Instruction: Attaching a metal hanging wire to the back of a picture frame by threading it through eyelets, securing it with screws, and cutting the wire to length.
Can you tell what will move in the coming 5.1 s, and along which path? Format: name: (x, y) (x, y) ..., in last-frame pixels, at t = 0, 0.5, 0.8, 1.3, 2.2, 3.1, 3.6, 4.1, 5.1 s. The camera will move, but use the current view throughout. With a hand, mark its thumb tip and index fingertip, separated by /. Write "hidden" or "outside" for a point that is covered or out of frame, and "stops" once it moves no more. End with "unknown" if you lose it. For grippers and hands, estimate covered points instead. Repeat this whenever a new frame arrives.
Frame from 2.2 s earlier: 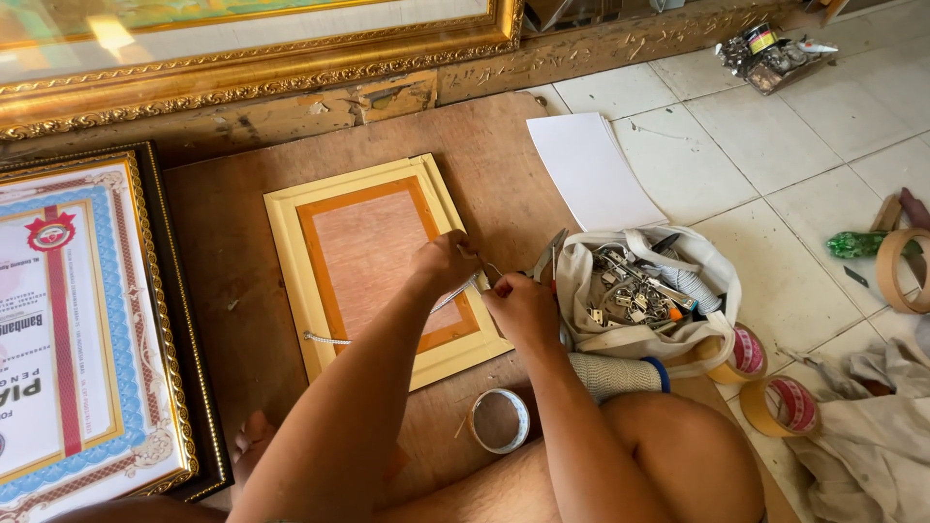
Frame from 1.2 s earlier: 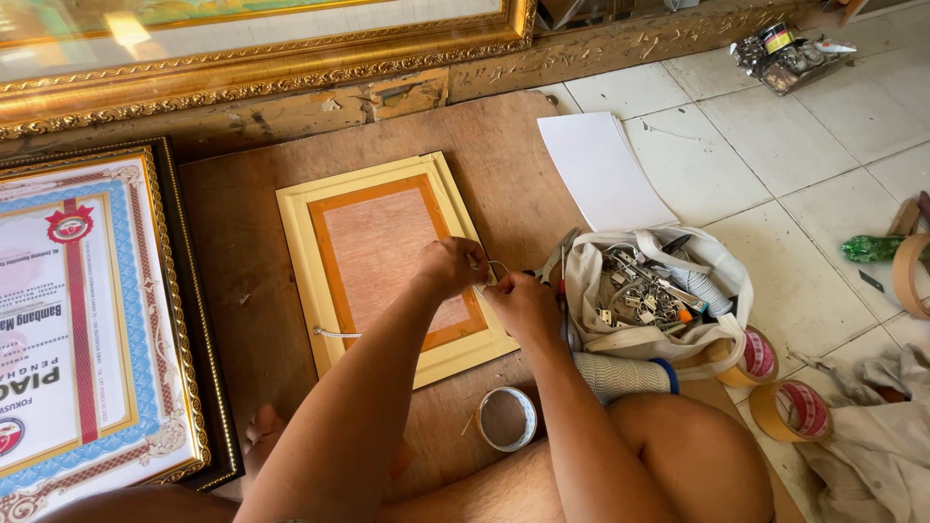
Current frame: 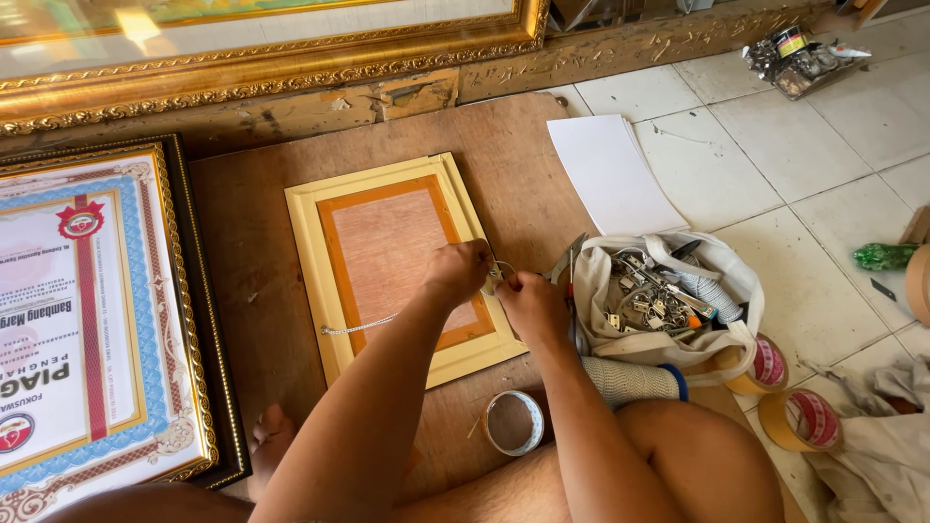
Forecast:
right hand: (499, 290)/(502, 296) (497, 290)/(498, 298) (498, 287)/(502, 296) (495, 289)/(499, 290) (499, 285)/(502, 284) (496, 283)/(503, 281) (498, 282)/(504, 277) (502, 278)/(503, 268) (496, 282)/(500, 278)

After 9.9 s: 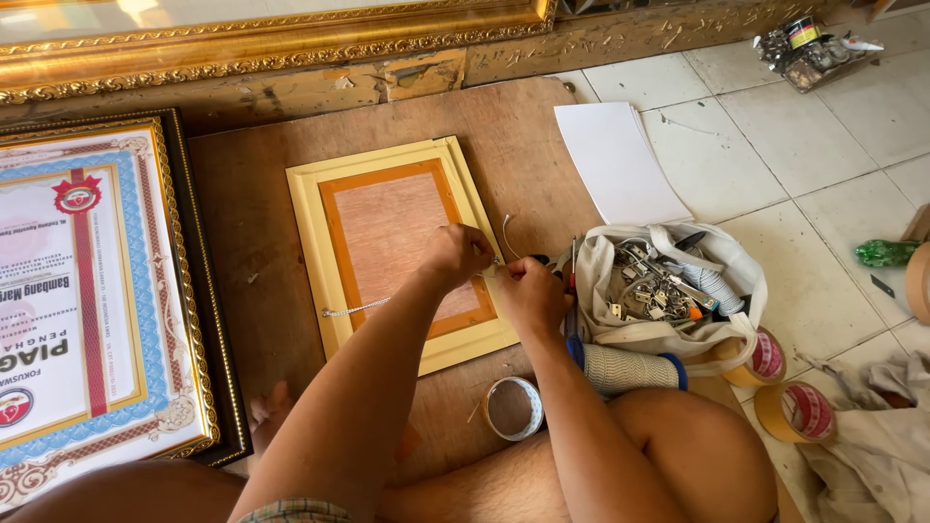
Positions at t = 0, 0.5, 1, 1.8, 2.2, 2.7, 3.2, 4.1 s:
white hanging wire: (497, 263) (498, 264) (496, 265) (495, 260) (499, 259) (502, 256) (494, 258) (416, 289)
left hand: (487, 262)/(488, 258) (493, 263)/(489, 262) (500, 251)/(495, 249) (497, 251)/(491, 251) (485, 280)/(483, 272) (491, 258)/(485, 254) (512, 244)/(500, 256) (499, 251)/(500, 249)
right hand: (501, 275)/(503, 277) (498, 272)/(500, 272) (497, 273)/(503, 272) (493, 254)/(500, 257) (516, 258)/(517, 241) (509, 256)/(513, 258) (521, 244)/(521, 258) (516, 250)/(513, 241)

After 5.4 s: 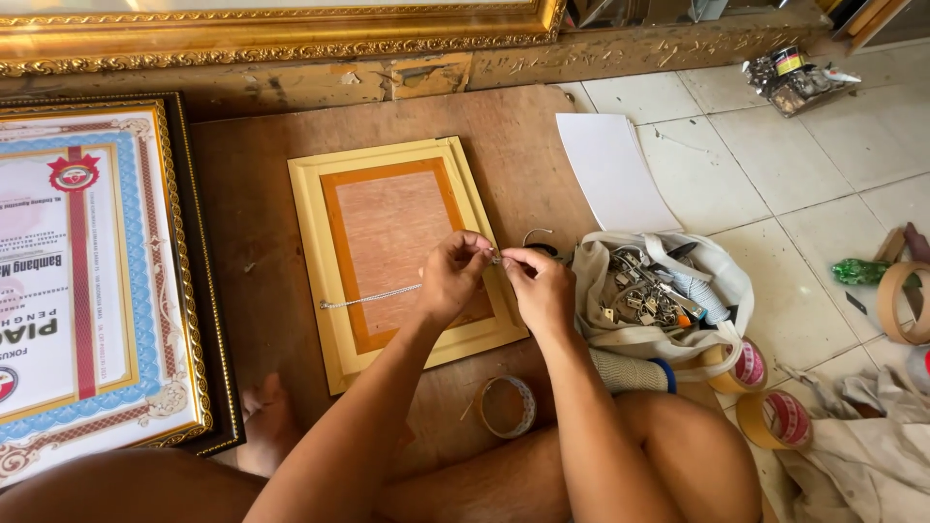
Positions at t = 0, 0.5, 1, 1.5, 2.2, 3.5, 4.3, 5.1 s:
white hanging wire: (410, 289) (411, 288) (413, 287) (388, 307) (386, 311) (389, 312) (397, 303) (403, 307)
left hand: (486, 253)/(488, 249) (499, 262)/(499, 252) (504, 261)/(504, 255) (483, 362)/(450, 294) (456, 341)/(440, 294) (478, 344)/(462, 317) (476, 281)/(472, 276) (479, 270)/(468, 258)
right hand: (506, 263)/(502, 253) (515, 259)/(528, 218) (507, 266)/(497, 252) (499, 276)/(487, 266) (484, 278)/(482, 275) (484, 282)/(479, 259) (489, 277)/(479, 269) (492, 274)/(487, 237)

